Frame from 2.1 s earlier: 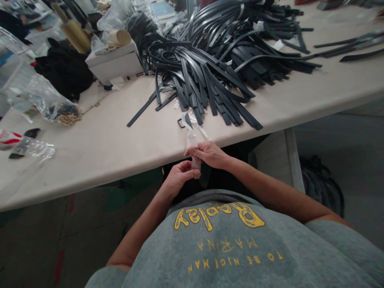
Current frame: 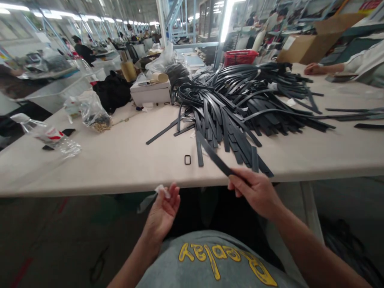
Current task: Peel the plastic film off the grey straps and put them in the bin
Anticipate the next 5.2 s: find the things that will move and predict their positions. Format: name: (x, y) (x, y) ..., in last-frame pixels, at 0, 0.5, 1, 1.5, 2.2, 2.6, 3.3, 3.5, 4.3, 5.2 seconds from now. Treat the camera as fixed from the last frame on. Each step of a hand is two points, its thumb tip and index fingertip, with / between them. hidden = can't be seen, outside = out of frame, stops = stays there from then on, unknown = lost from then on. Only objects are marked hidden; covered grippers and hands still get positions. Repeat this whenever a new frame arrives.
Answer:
dark grey strap: (221, 164) (200, 218) (179, 201) (170, 208) (164, 203) (162, 200) (165, 202) (163, 200) (167, 207) (158, 210)
translucent plastic sleeve: (157, 193) (150, 189) (138, 200) (136, 205) (130, 201) (136, 203) (144, 203) (145, 203) (148, 207) (152, 206)
left hand: (162, 189)/(164, 191) (154, 186)/(154, 187) (140, 195)/(143, 196) (147, 198)/(150, 199) (153, 200)/(156, 198) (153, 199)/(154, 197) (157, 199)/(158, 197) (156, 200)/(157, 197) (157, 203)/(158, 200) (158, 205)/(160, 204)
right hand: (229, 177)/(222, 173) (218, 229)/(212, 228) (183, 207)/(185, 213) (174, 211)/(181, 220) (165, 205)/(163, 192) (163, 200)/(163, 186) (165, 199)/(162, 191) (166, 198)/(162, 191) (174, 208)/(164, 214) (160, 208)/(157, 212)

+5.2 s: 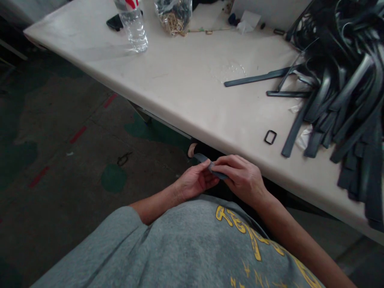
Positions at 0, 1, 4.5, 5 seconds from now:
dark grey strap: (211, 168) (172, 184) outside hidden
translucent plastic sleeve: (202, 158) (164, 179) hidden hidden
left hand: (208, 161)/(214, 164) (139, 138)/(144, 133) unknown
right hand: (221, 171)/(213, 171) (231, 183)/(223, 183) unknown

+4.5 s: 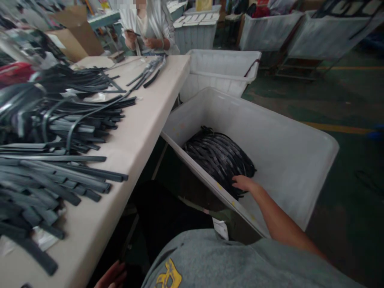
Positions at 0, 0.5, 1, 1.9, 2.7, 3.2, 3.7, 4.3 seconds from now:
dark grey strap: hidden (101, 175) (97, 177) (112, 215) (109, 209) (70, 234) (23, 268) (22, 247)
translucent plastic sleeve: hidden hidden hidden hidden (50, 236) (24, 275) outside (67, 286)
dark grey strap: hidden hidden hidden (122, 215) (115, 192) (77, 214) (3, 262) (5, 239)

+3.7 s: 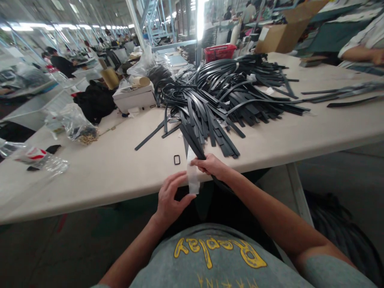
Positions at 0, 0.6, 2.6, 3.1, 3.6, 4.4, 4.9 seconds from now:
dark grey strap: (198, 152) (205, 144) (241, 214) (226, 203) (153, 225) (164, 209) (162, 207)
translucent plastic sleeve: (193, 172) (201, 179) (213, 169) (203, 166) (72, 240) (135, 212) (150, 205)
dark grey strap: (197, 142) (206, 135) (262, 225) (240, 200) hidden hidden hidden
left hand: (191, 189)/(187, 176) (208, 198)/(208, 197) (234, 196)/(236, 199) (215, 189)/(215, 182) (124, 227)/(126, 221) (153, 207)/(153, 205) (157, 206)/(158, 204)
right hand: (190, 162)/(194, 165) (197, 154)/(201, 157) (250, 229)/(246, 242) (231, 208)/(220, 212) (182, 224)/(188, 232) (167, 210)/(177, 216) (164, 209)/(174, 216)

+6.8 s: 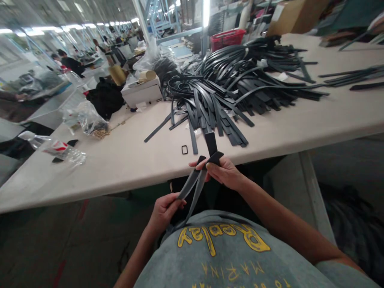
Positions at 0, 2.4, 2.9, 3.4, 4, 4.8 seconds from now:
black rectangular buckle: (185, 150) (183, 147) (157, 148) (133, 150) stops
dark grey strap: (212, 147) hidden hidden (273, 178) (244, 181) (227, 159)
translucent plastic sleeve: hidden (199, 132) (199, 132) (199, 132) (199, 131) (220, 178)
left hand: (182, 200)/(185, 203) (197, 159)/(194, 148) (150, 157)/(151, 151) (193, 152)/(191, 140) (198, 132)/(199, 134) (212, 183)/(212, 186)

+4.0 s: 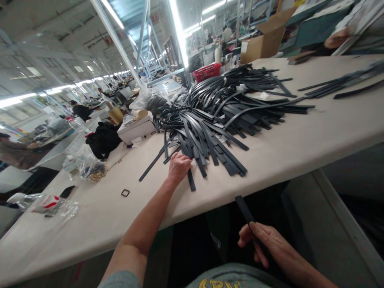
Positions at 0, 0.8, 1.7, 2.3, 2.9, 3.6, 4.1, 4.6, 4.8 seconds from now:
dark grey strap: (252, 224) (225, 197) (269, 243) (266, 246) (269, 247) (270, 250) (265, 248) (257, 237) (242, 238)
translucent plastic sleeve: (193, 162) (222, 224) (222, 201) (230, 197) (227, 197) (227, 196) (224, 202) (235, 199) (205, 189)
left hand: (191, 163)/(193, 165) (213, 235)/(215, 236) (238, 213)/(236, 217) (252, 219)/(250, 219) (247, 211)/(244, 209) (247, 212)/(246, 211) (250, 219)/(250, 219) (255, 234)/(260, 237) (223, 216)/(228, 216)
right hand: (250, 221)/(241, 239) (214, 203)/(215, 211) (262, 249)/(265, 275) (256, 254)/(263, 285) (260, 257)/(263, 286) (260, 262)/outside (257, 259)/outside (255, 259)/(251, 273) (260, 264)/(257, 276)

